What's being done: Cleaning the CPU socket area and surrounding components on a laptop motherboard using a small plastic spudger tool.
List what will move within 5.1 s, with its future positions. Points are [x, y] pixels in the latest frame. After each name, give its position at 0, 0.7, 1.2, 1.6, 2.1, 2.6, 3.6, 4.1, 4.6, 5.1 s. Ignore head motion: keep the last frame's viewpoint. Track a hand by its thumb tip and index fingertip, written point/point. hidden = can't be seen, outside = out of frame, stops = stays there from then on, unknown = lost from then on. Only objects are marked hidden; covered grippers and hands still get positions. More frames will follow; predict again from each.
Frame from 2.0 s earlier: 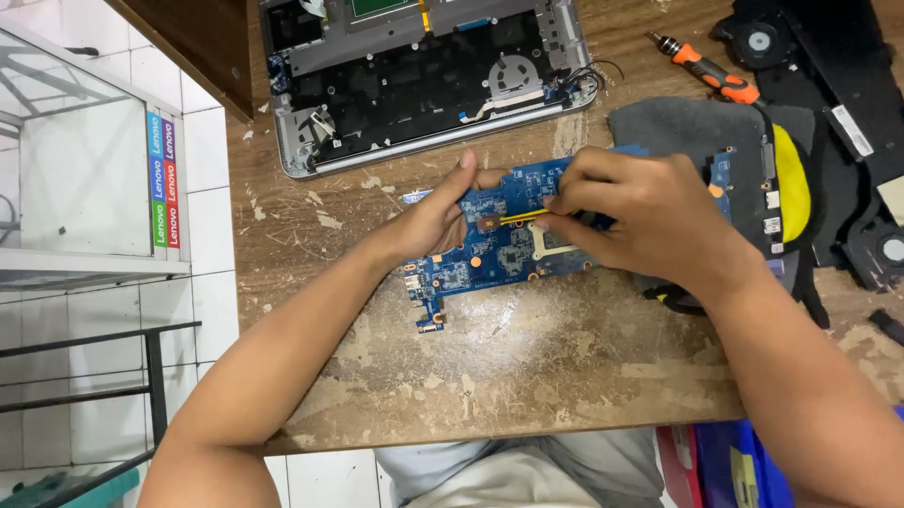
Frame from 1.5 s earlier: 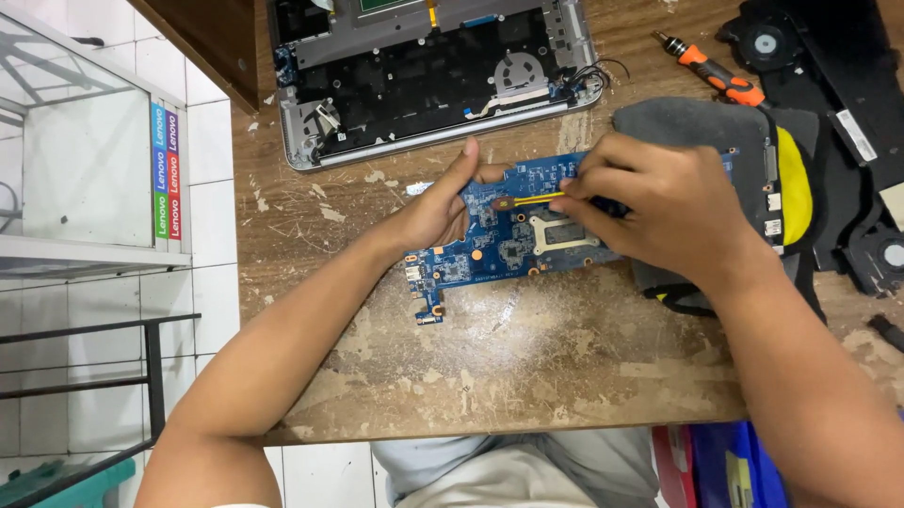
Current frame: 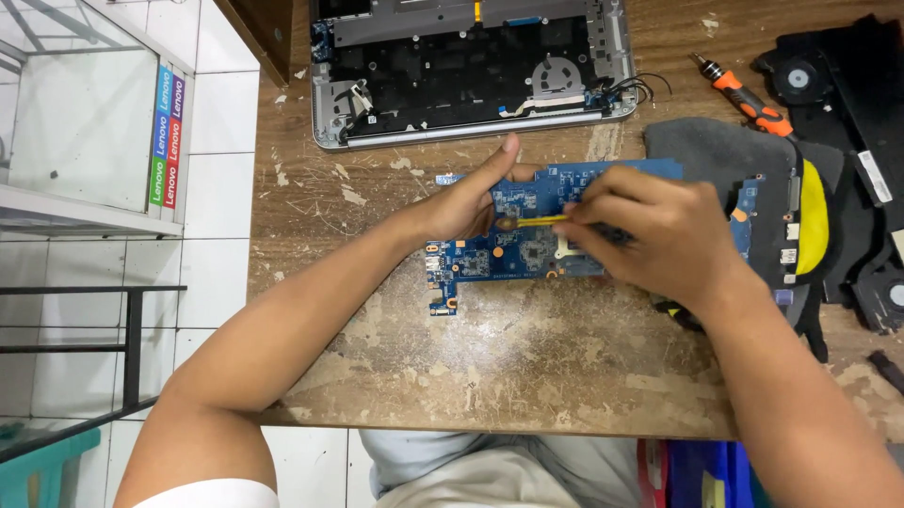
small yellow-handled brush: [551, 220] [548, 220] [543, 219] [540, 222] [549, 216] [559, 209] [559, 200] [543, 225] [564, 196] [565, 202]
left hand: [509, 139]/[568, 205] [509, 141]/[567, 197] [509, 140]/[559, 178] [509, 139]/[553, 169] [508, 139]/[566, 181] [507, 141]/[545, 166] [511, 138]/[570, 195] [514, 144]/[555, 214] [512, 145]/[573, 194] [513, 145]/[553, 170]
right hand: [555, 227]/[575, 226] [549, 228]/[567, 226] [547, 225]/[563, 224] [543, 228]/[560, 227] [554, 219]/[573, 221] [565, 208]/[581, 209] [563, 204]/[582, 205] [548, 227]/[561, 224] [575, 201]/[590, 200] [573, 204]/[588, 204]

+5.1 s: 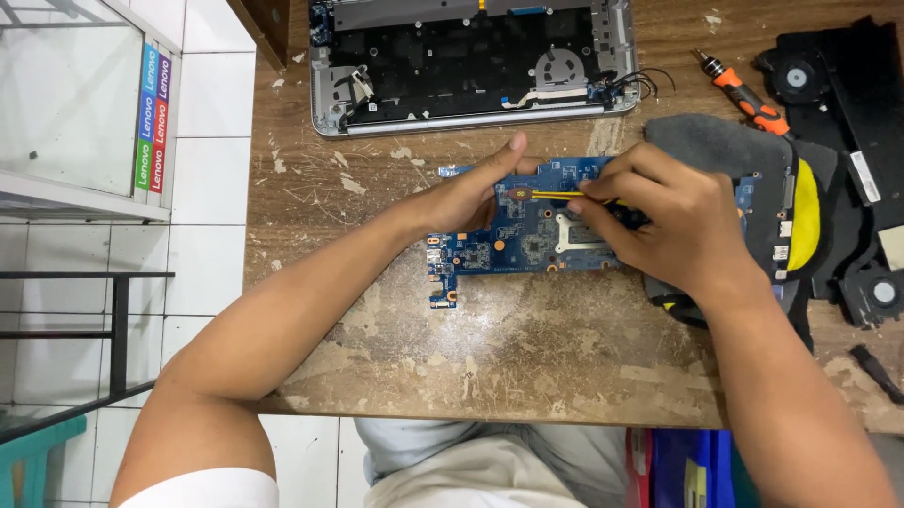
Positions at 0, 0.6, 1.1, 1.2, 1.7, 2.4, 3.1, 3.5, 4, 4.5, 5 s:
small yellow-handled brush: [566, 195] [567, 191] [559, 191] [550, 212] [557, 196] [548, 223] [553, 195] [550, 213] [543, 208] [557, 203] [557, 212]
left hand: [517, 137]/[554, 163] [515, 135]/[569, 177] [516, 135]/[568, 186] [516, 135]/[560, 202] [515, 138]/[547, 161] [520, 138]/[572, 188] [516, 139]/[571, 185] [520, 140]/[569, 194] [516, 148]/[575, 191] [515, 146]/[573, 193] [507, 145]/[559, 201]
right hand: [574, 198]/[589, 197] [578, 190]/[595, 195] [566, 192]/[582, 198] [554, 212]/[575, 219] [563, 196]/[582, 203] [551, 224]/[570, 229] [556, 197]/[574, 200] [554, 212]/[574, 217] [549, 205]/[569, 211] [563, 204]/[584, 211] [569, 215]/[593, 221]

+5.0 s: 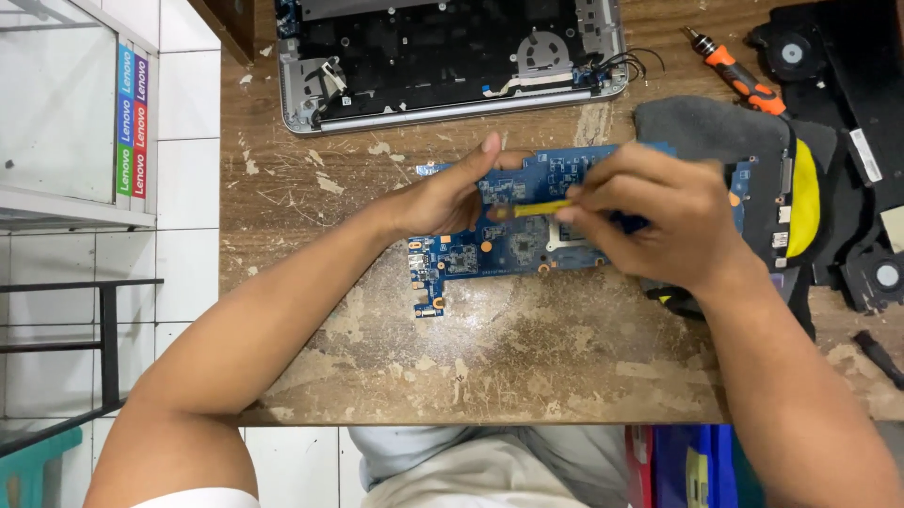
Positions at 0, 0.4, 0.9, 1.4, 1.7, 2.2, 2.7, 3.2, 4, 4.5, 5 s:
blue laptop motherboard: [558, 220] [568, 217] [562, 221] [570, 217] [565, 217] [559, 210] [560, 207] [565, 206] [569, 205] [558, 192] [561, 196]
small yellow-handled brush: [545, 207] [566, 182] [557, 206] [583, 171] [569, 206] [554, 218] [554, 214] [594, 205] [581, 215] [584, 198] [570, 218]
left hand: [490, 138]/[548, 195] [491, 134]/[558, 174] [491, 135]/[556, 177] [491, 131]/[550, 165] [488, 123]/[541, 157] [491, 119]/[544, 164] [492, 119]/[529, 162] [487, 124]/[526, 159] [481, 117]/[517, 159] [448, 97]/[512, 149] [500, 132]/[526, 128]
right hand: [558, 210]/[583, 215] [580, 182]/[603, 191] [564, 208]/[587, 209] [590, 169]/[617, 178] [578, 207]/[604, 210] [564, 212]/[587, 218] [563, 207]/[583, 213] [608, 204]/[629, 207] [599, 209]/[614, 210] [594, 199]/[617, 203] [586, 217]/[601, 215]

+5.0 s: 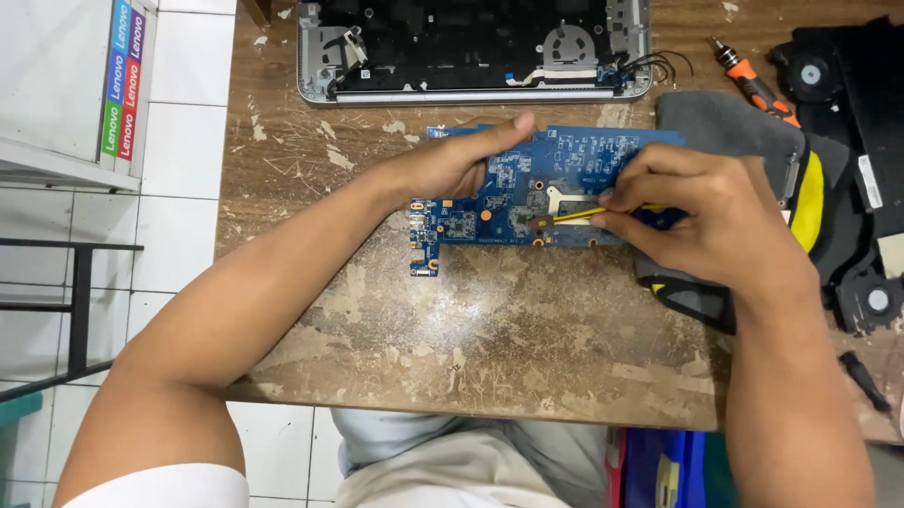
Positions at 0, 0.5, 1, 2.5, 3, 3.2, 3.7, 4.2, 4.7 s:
blue laptop motherboard: [575, 192] [573, 192] [566, 189] [577, 190] [576, 190] [582, 190] [583, 195] [585, 200] [562, 207]
small yellow-handled brush: [583, 214] [571, 214] [556, 211] [573, 221] [558, 224] [593, 214] [575, 230] [581, 233] [560, 230]
left hand: [525, 119]/[543, 121] [532, 135]/[561, 138] [531, 135]/[544, 126] [537, 140]/[555, 137] [534, 138]/[553, 158] [533, 140]/[556, 157] [535, 173]/[530, 169] [461, 146]/[528, 152] [507, 178]/[500, 173]
right hand: [600, 215]/[615, 214] [577, 218]/[602, 220] [563, 212]/[581, 215] [582, 225]/[603, 223] [566, 222]/[584, 224] [606, 214]/[628, 219] [579, 237]/[595, 227] [587, 240]/[601, 226] [567, 237]/[580, 226]

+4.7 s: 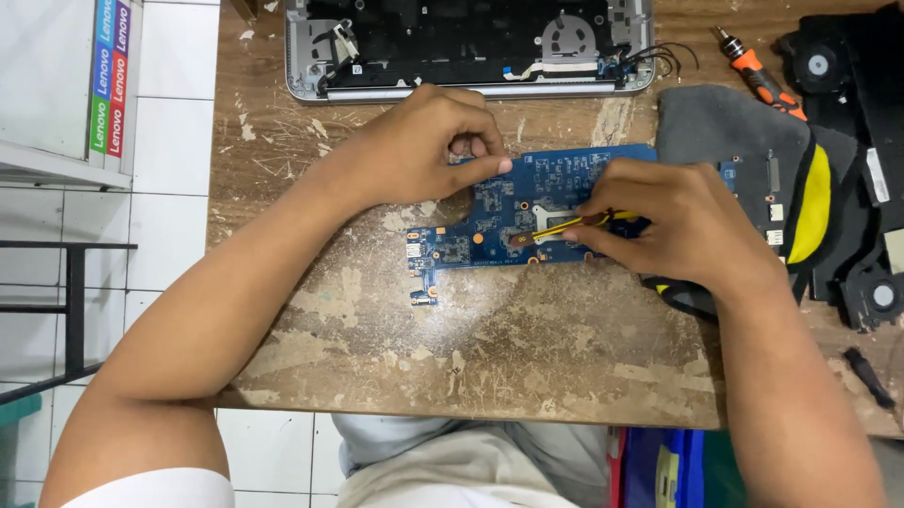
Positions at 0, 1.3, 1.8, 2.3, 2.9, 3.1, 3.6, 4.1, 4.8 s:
small yellow-handled brush: [562, 227] [557, 233] [556, 235] [558, 227] [559, 222] [559, 220] [556, 228] [553, 238] [549, 207]
right hand: [569, 234]/[583, 223] [566, 232]/[579, 226] [565, 235]/[578, 228] [564, 227]/[579, 220] [566, 223]/[580, 220] [567, 224]/[581, 216] [563, 228]/[575, 221] [562, 236]/[578, 235] [556, 209]/[576, 208]

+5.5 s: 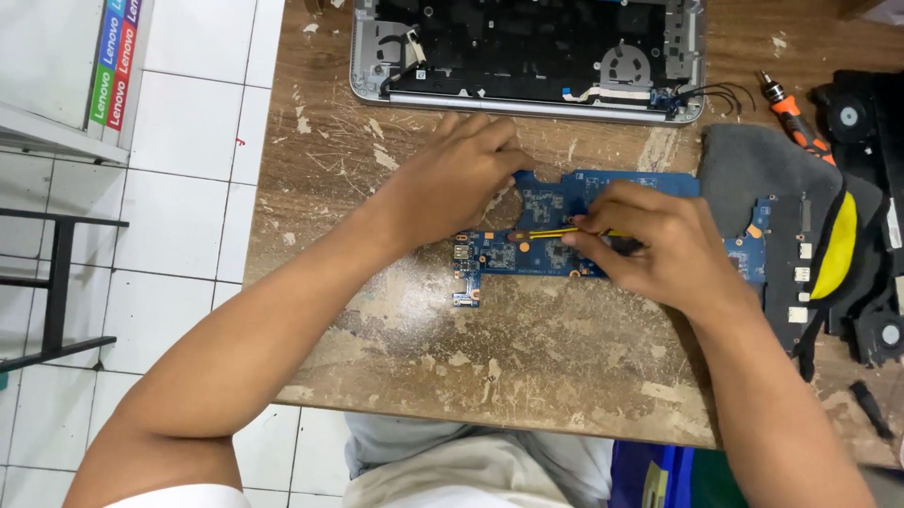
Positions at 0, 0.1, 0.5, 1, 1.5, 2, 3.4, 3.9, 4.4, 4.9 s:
blue laptop motherboard: [582, 220] [582, 220] [577, 220] [579, 219] [594, 213] [629, 206] [652, 201] [654, 197] [659, 199] [662, 204]
small yellow-handled brush: [562, 231] [564, 231] [544, 242] [544, 242] [569, 232] [600, 228] [587, 261] [560, 243] [563, 250] [567, 259]
left hand: [493, 178]/[528, 164] [492, 177]/[528, 165] [504, 179]/[517, 172] [507, 178]/[518, 171] [513, 168]/[531, 153] [525, 151]/[524, 82] [562, 173]/[570, 95] [557, 174]/[579, 118] [557, 172]/[585, 117] [553, 168]/[583, 115]
right hand: [572, 233]/[586, 236] [571, 235]/[587, 233] [551, 240]/[565, 246] [551, 240]/[566, 249] [580, 228]/[594, 235] [607, 229]/[630, 233] [595, 264]/[615, 261] [570, 245]/[594, 254] [574, 247]/[599, 257] [579, 251]/[605, 263]

